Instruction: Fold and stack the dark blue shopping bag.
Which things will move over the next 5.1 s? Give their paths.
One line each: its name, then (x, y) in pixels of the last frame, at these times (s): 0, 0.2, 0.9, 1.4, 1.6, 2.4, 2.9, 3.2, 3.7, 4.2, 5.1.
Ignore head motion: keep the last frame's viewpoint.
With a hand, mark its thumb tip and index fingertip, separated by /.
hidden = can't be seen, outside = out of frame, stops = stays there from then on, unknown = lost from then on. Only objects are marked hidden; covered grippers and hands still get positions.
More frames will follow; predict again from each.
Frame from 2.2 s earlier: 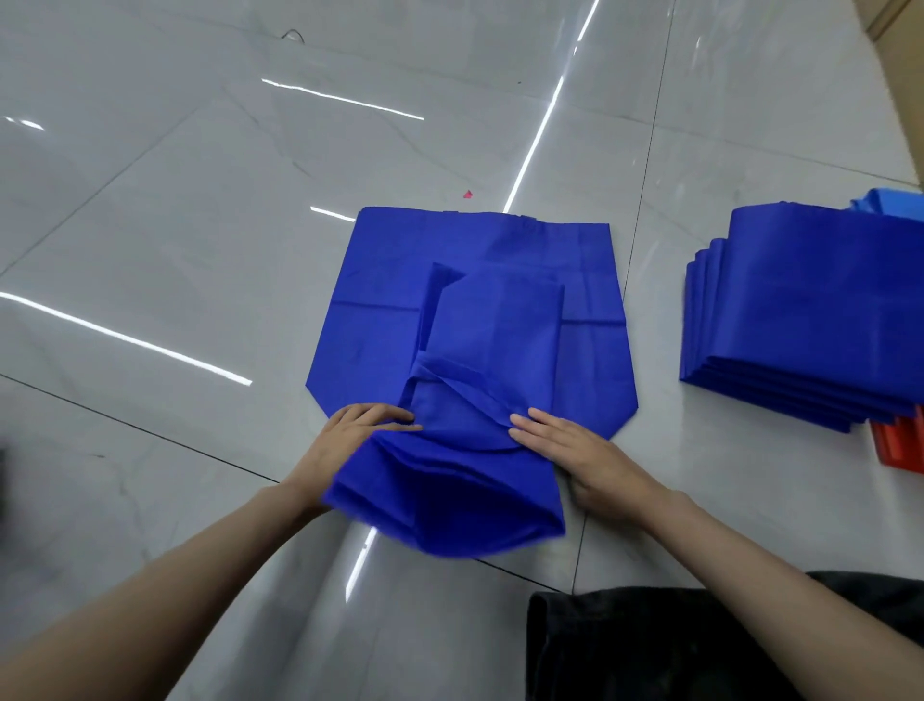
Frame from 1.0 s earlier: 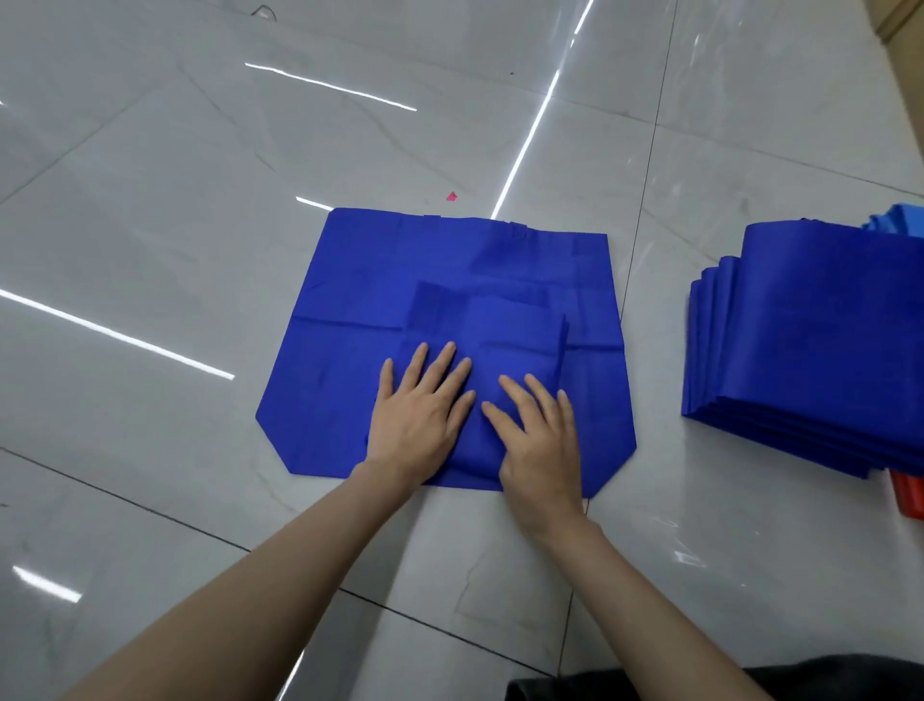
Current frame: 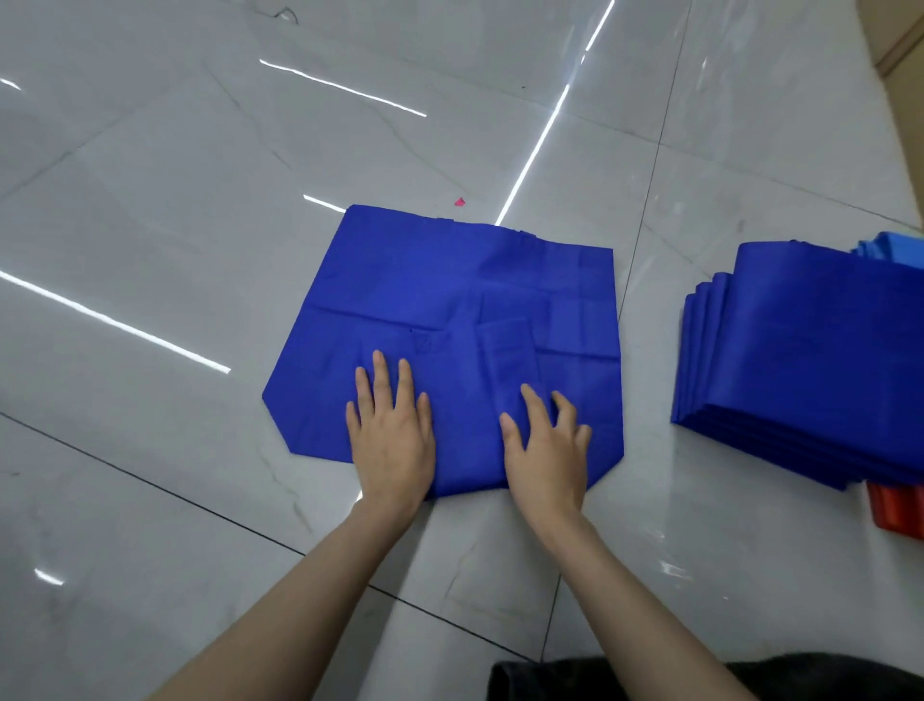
dark blue shopping bag: (455, 412) (458, 420) (452, 423) (459, 419) (460, 421) (516, 375) (761, 308) (804, 358) (757, 372) (776, 357) (830, 332)
dark blue shopping bag: (448, 321) (448, 321) (448, 321) (448, 321) (448, 321) (448, 321) (448, 321) (448, 321) (448, 321) (448, 321) (458, 344)
left hand: (423, 392)/(399, 359) (431, 409)/(404, 375) (421, 383)/(406, 340) (429, 439)/(414, 397) (430, 438)/(413, 395) (480, 367)/(477, 321) (745, 307)/(729, 263) (794, 344)/(774, 303) (767, 400)/(742, 338) (785, 363)/(772, 318) (367, 491)/(368, 425)
right hand: (506, 411)/(527, 381) (504, 446)/(518, 401) (464, 402)/(469, 363) (448, 442)/(448, 402) (498, 437)/(519, 399) (607, 384)/(625, 367) (922, 357)/outside outside (802, 393)/(797, 367) (826, 372)/(837, 335) (515, 492)/(507, 486)

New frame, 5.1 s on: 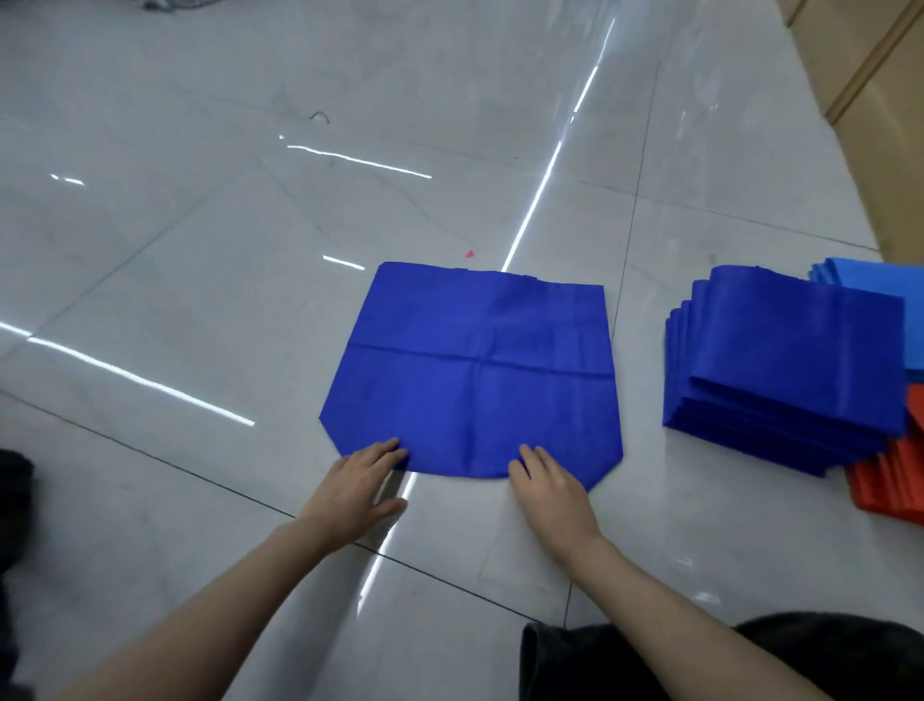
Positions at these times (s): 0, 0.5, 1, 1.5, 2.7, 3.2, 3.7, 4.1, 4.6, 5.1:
dark blue shopping bag: (476, 370) (477, 399) (436, 404) (439, 448) (451, 464) (447, 462) (435, 502) (439, 506) (461, 531) (456, 519)
left hand: (408, 491)/(406, 438) (315, 446)/(338, 426) (284, 406)/(291, 430) (306, 415)/(297, 439) (336, 459)/(339, 435) (360, 424)/(347, 411) (388, 431)/(357, 430) (388, 428)/(359, 446) (406, 451)/(381, 462) (401, 445)/(377, 459)
right hand: (533, 490)/(525, 486) (556, 484)/(556, 481) (597, 473)/(593, 468) (589, 422)/(594, 446) (479, 473)/(485, 430) (496, 391)/(521, 387) (480, 397)/(503, 407) (486, 401)/(490, 378) (508, 404)/(511, 403) (508, 385)/(528, 347)

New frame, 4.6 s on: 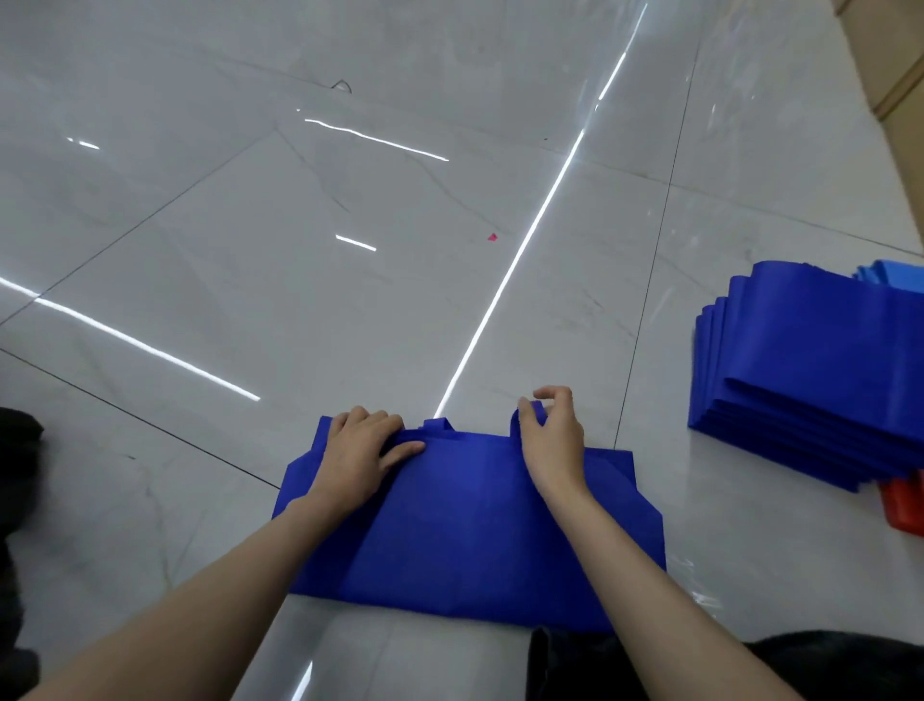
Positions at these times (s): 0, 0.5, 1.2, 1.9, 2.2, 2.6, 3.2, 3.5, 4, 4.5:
dark blue shopping bag: (469, 523) (464, 510) (464, 509) (457, 496) (456, 498) (449, 475) (450, 472) (452, 465) (460, 461) (461, 453)
left hand: (419, 438)/(392, 448) (413, 431)/(388, 445) (444, 405)/(424, 395) (445, 408)/(433, 368) (408, 449)/(385, 408) (394, 445)/(352, 443) (421, 463)/(438, 426) (424, 471)/(437, 427) (399, 457)/(415, 423) (413, 465)/(427, 441)
right hand: (528, 396)/(531, 395) (530, 376)/(554, 336) (522, 409)/(528, 400) (506, 345)/(504, 337) (518, 459)/(491, 454) (515, 577)/(482, 486) (521, 456)/(473, 435) (514, 499)/(466, 457) (519, 459)/(488, 430) (523, 449)/(494, 416)

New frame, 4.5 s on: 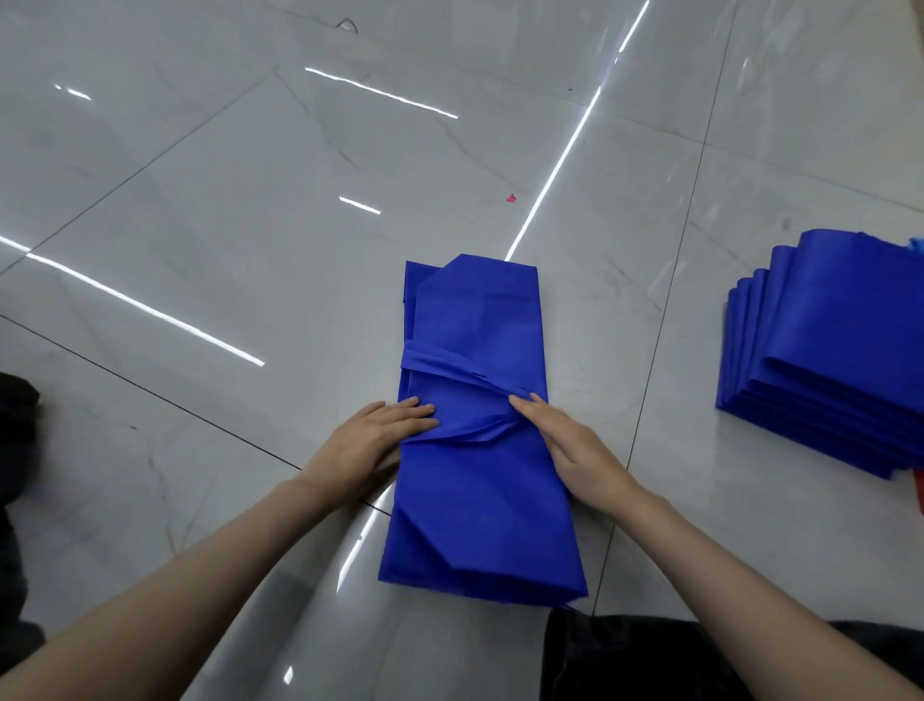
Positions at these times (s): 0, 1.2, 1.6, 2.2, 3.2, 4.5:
dark blue shopping bag: (476, 431) (478, 346) (472, 346) (484, 362) (503, 432) (530, 419)
left hand: (427, 444)/(441, 417) (468, 349)/(458, 319) (458, 357)/(454, 332) (465, 372)/(459, 349) (463, 415)/(444, 391) (481, 417)/(487, 382)
right hand: (541, 428)/(512, 392) (527, 379)/(554, 350) (480, 368)/(480, 337) (495, 411)/(521, 408) (556, 423)/(601, 403) (594, 417)/(601, 387)

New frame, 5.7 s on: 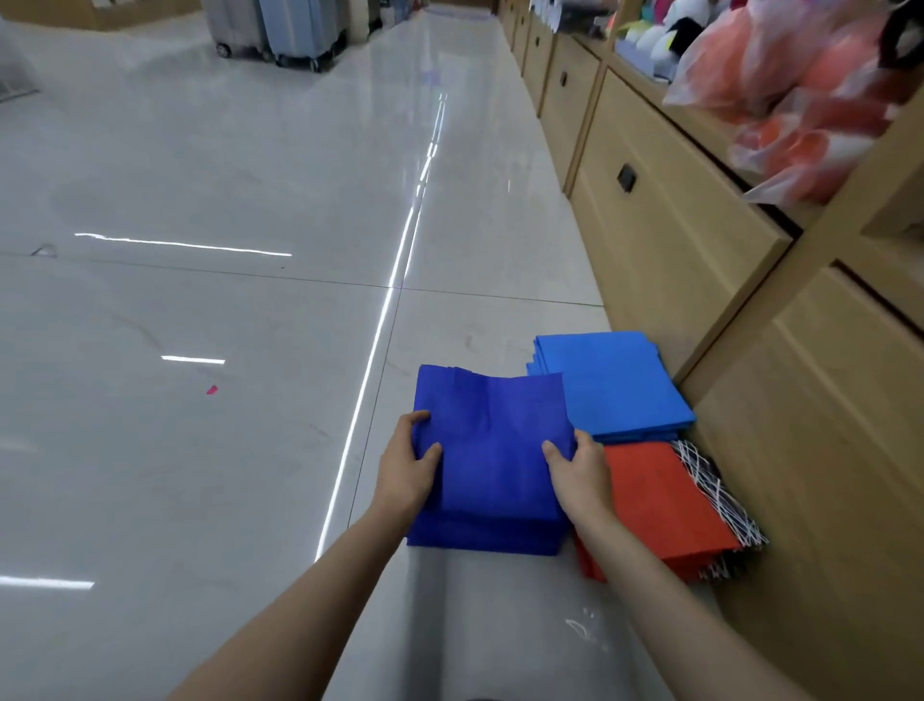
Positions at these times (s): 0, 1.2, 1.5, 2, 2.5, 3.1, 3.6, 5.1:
dark blue shopping bag: (491, 445) (481, 461) (472, 446) (467, 495) outside outside outside outside
stack of folded dark blue bags: (487, 528) (463, 504) (451, 484) (436, 525) outside outside outside outside
left hand: (434, 441)/(430, 411) (454, 409)/(412, 414) (447, 391)/(425, 417) (450, 430)/(442, 444) (596, 643)/(569, 610) (650, 689)/(569, 644) (672, 626)/(646, 617) (652, 654)/(642, 628)
right hand: (546, 438)/(561, 428) (527, 437)/(549, 470) (506, 414)/(526, 447) (516, 484)/(522, 507) outside outside outside (703, 686)/(768, 687)

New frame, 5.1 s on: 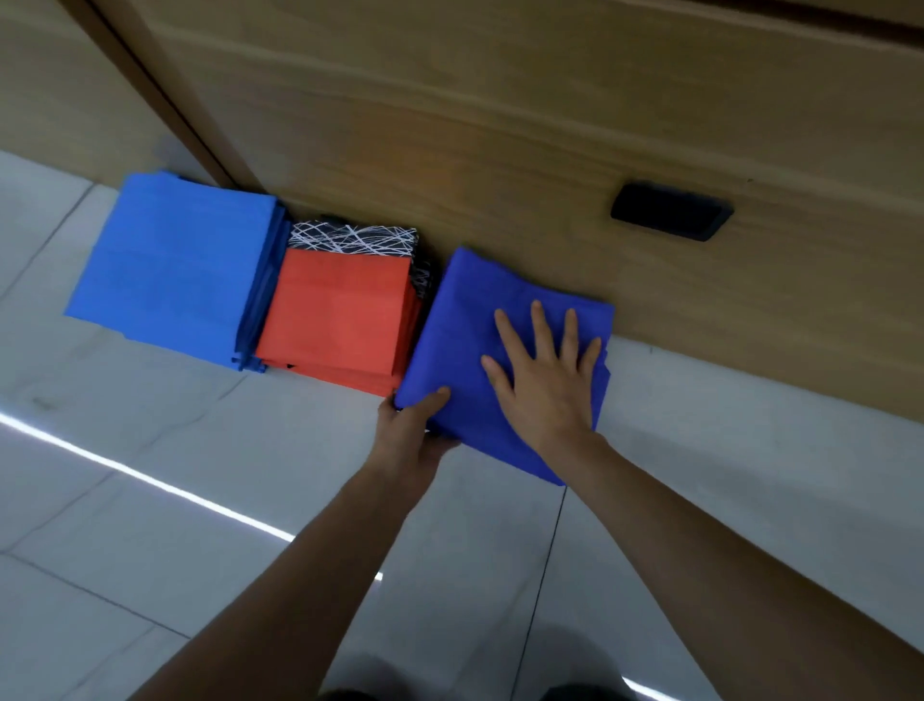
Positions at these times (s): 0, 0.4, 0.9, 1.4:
dark blue shopping bag: (505, 361) (523, 352) (549, 344) (549, 344)
stack of folded dark blue bags: (505, 373) (522, 362) (550, 353) (550, 353)
left hand: (453, 389)/(438, 375) (409, 371)/(403, 405) (292, 341)/(305, 338) (72, 293)/(39, 305)
right hand: (486, 358)/(503, 306) (461, 341)/(482, 300) (322, 374)/(329, 319) (197, 353)/(203, 277)

